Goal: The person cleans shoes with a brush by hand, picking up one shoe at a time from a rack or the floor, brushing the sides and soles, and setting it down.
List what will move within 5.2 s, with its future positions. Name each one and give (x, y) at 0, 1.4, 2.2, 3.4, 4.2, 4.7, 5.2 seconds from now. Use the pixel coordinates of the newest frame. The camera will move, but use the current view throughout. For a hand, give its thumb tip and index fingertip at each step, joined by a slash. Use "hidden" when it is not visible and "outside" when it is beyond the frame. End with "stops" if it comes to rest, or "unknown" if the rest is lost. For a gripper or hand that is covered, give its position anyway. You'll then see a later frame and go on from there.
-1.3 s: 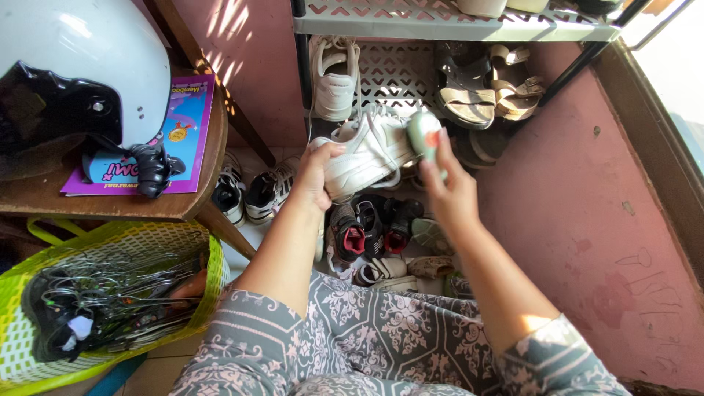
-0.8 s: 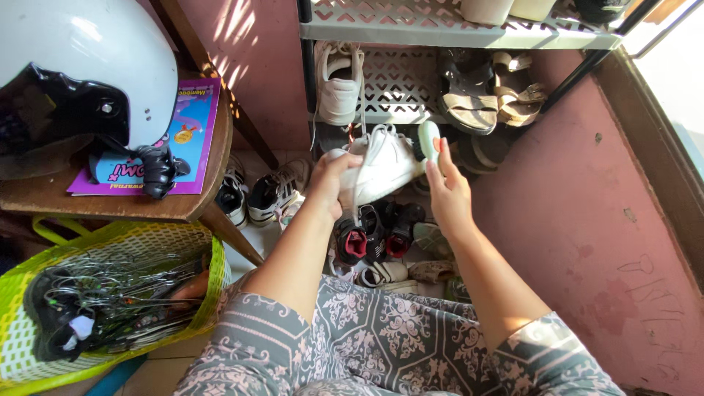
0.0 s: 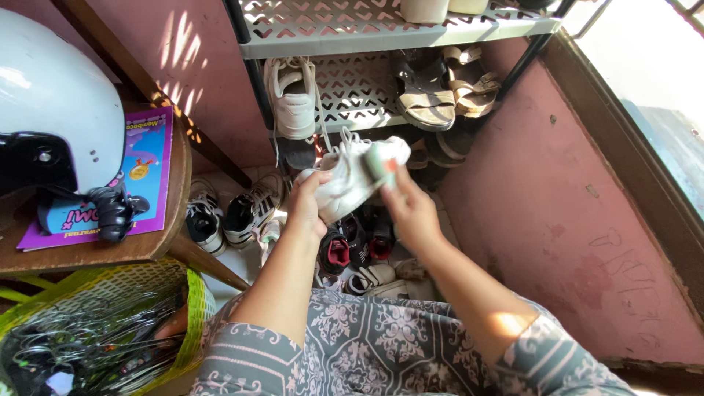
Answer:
white lace-up sneaker: (352, 176) (368, 186) (356, 183) (358, 191) (369, 192) (355, 191) (353, 188)
pale green shoe brush: (384, 169) (434, 150) (406, 161) (397, 168) (410, 167) (401, 164) (386, 165)
left hand: (326, 175)/(322, 173) (340, 192)/(329, 184) (343, 192)/(325, 185) (361, 198)/(340, 165) (371, 202)/(356, 184) (344, 189)/(333, 178) (342, 169)/(335, 181)
right hand: (384, 186)/(392, 163) (424, 167)/(437, 149) (400, 181)/(408, 158) (393, 184)/(399, 173) (401, 177)/(408, 164) (394, 188)/(409, 169) (377, 191)/(393, 166)

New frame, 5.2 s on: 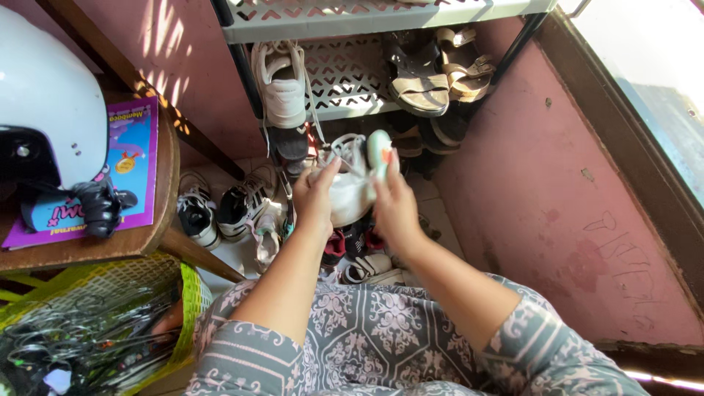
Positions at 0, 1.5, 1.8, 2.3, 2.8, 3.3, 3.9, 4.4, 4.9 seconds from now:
white lace-up sneaker: (348, 179) (341, 168) (344, 179) (349, 165) (337, 163) (323, 158) (327, 166) (326, 168) (353, 174)
pale green shoe brush: (381, 155) (329, 214) (368, 162) (337, 195) (332, 210) (339, 192) (383, 148) (381, 152) (418, 143)
left hand: (336, 160)/(329, 173) (306, 171)/(317, 166) (321, 170)/(321, 171) (312, 167)/(313, 169) (303, 166)/(306, 168) (285, 161)/(291, 159) (287, 160)/(301, 157) (286, 162)/(300, 157) (309, 177)/(303, 185)
right hand: (372, 182)/(388, 156) (338, 227)/(353, 187) (361, 187)/(376, 155) (343, 221)/(356, 183) (334, 243)/(344, 208) (343, 221)/(354, 183) (380, 175)/(398, 144) (379, 180)/(395, 148) (409, 162)/(426, 146)

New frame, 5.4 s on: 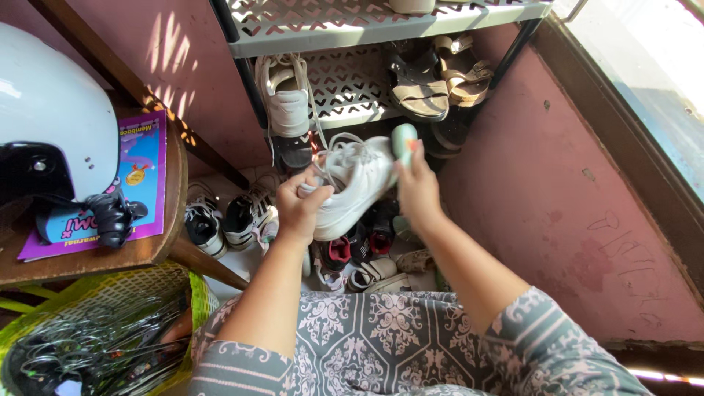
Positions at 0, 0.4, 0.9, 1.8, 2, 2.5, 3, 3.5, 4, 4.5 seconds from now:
white lace-up sneaker: (352, 185) (355, 185) (355, 192) (357, 180) (319, 165) (331, 163) (333, 161) (335, 181) (341, 187) (361, 185)
pale green shoe brush: (406, 146) (412, 145) (407, 152) (416, 150) (354, 189) (327, 202) (336, 192) (364, 164) (383, 152) (417, 145)
left hand: (329, 189)/(317, 194) (336, 195)/(320, 199) (342, 197)/(329, 200) (336, 196)/(321, 201) (291, 177)/(291, 163) (293, 175)/(297, 172) (295, 175)/(309, 171) (304, 173)/(309, 169) (316, 177)/(319, 179) (342, 195)/(336, 177)
right hand: (402, 163)/(420, 146) (405, 162)/(421, 143) (403, 162)/(415, 148) (410, 164)/(427, 148) (358, 204)/(377, 167) (339, 241)/(345, 198) (346, 233)/(352, 197) (352, 193)/(362, 152) (376, 166)/(392, 139) (410, 157)/(425, 141)

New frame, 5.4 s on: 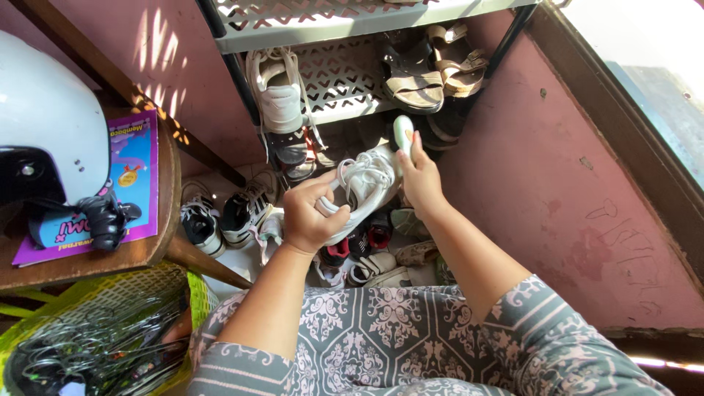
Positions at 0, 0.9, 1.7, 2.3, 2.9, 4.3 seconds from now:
white lace-up sneaker: (360, 189) (349, 190) (354, 184) (354, 183) (338, 182) (371, 212)
pale green shoe brush: (404, 136) (378, 145) (394, 142) (414, 126) (376, 143) (371, 171)
left hand: (345, 209)/(327, 205) (334, 200)/(316, 202) (324, 193)/(313, 198) (328, 193)/(313, 197) (316, 186)/(306, 193) (350, 217)/(334, 212)
right hand: (397, 147)/(414, 121) (385, 168)/(389, 144) (403, 153)/(397, 136) (406, 138)/(421, 101) (390, 163)/(385, 143) (389, 180)/(372, 169)

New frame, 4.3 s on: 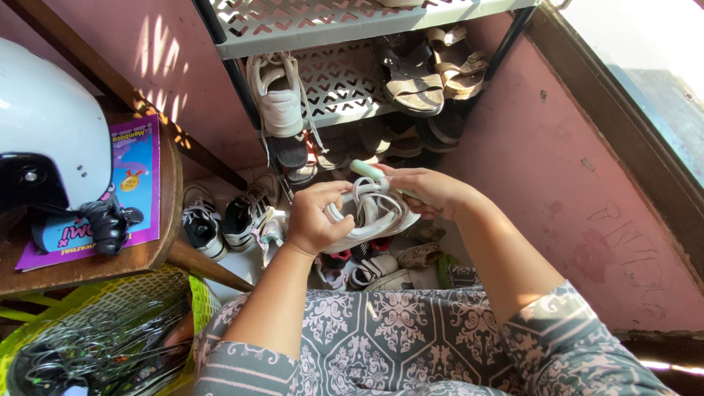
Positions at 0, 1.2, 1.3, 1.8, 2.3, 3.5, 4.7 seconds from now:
white lace-up sneaker: (372, 213) (386, 149) (375, 140) (335, 152) (339, 144) (341, 156) (337, 165)
pale green shoe brush: (372, 173) (470, 114) (483, 112) (354, 158) (335, 174) (334, 175) (364, 149)
left hand: (350, 218)/(335, 213) (327, 170)/(342, 168) (322, 168)/(337, 165) (311, 163)/(284, 176) (296, 159)/(283, 168) (300, 166)/(289, 173) (300, 162)/(290, 166)
right hand: (390, 181)/(373, 170) (438, 119)/(441, 119) (450, 115)/(456, 125) (363, 187)/(366, 152) (347, 212)/(346, 176) (345, 203)/(348, 172) (374, 168)/(388, 138)

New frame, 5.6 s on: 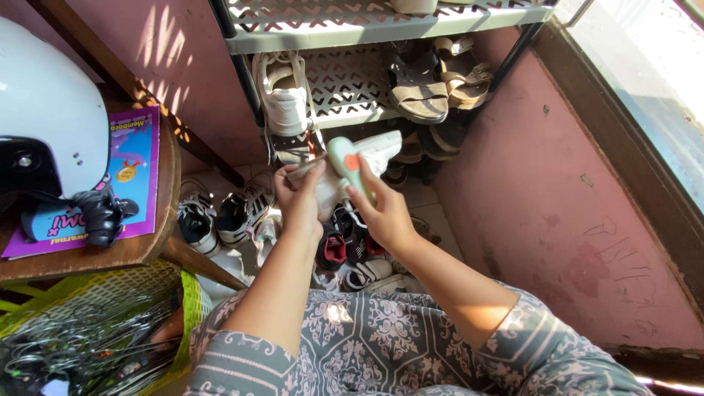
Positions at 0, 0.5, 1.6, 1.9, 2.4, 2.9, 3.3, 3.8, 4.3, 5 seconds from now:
white lace-up sneaker: (339, 173) (344, 165) (342, 159) (335, 149) (347, 142) (345, 150) (337, 159) (331, 154) (324, 143) (340, 161)
pale green shoe brush: (349, 165) (364, 146) (414, 122) (397, 125) (429, 111) (420, 113) (402, 124) (366, 148) (363, 153) (407, 123)
left hand: (319, 166)/(297, 165) (305, 156)/(293, 162) (290, 159)/(313, 161) (277, 162)/(304, 166) (281, 157)/(311, 160) (283, 157)/(308, 162) (298, 161)/(286, 169) (286, 159)/(300, 164) (274, 156)/(301, 158) (294, 163)/(306, 172)
right hand: (356, 183)/(371, 150) (377, 182)/(386, 152) (404, 134)/(427, 105) (388, 155)/(404, 122) (416, 130)/(440, 100) (412, 132)/(440, 101) (394, 143)/(409, 117) (371, 174)/(381, 143) (368, 180)/(378, 145) (401, 144)/(421, 114)

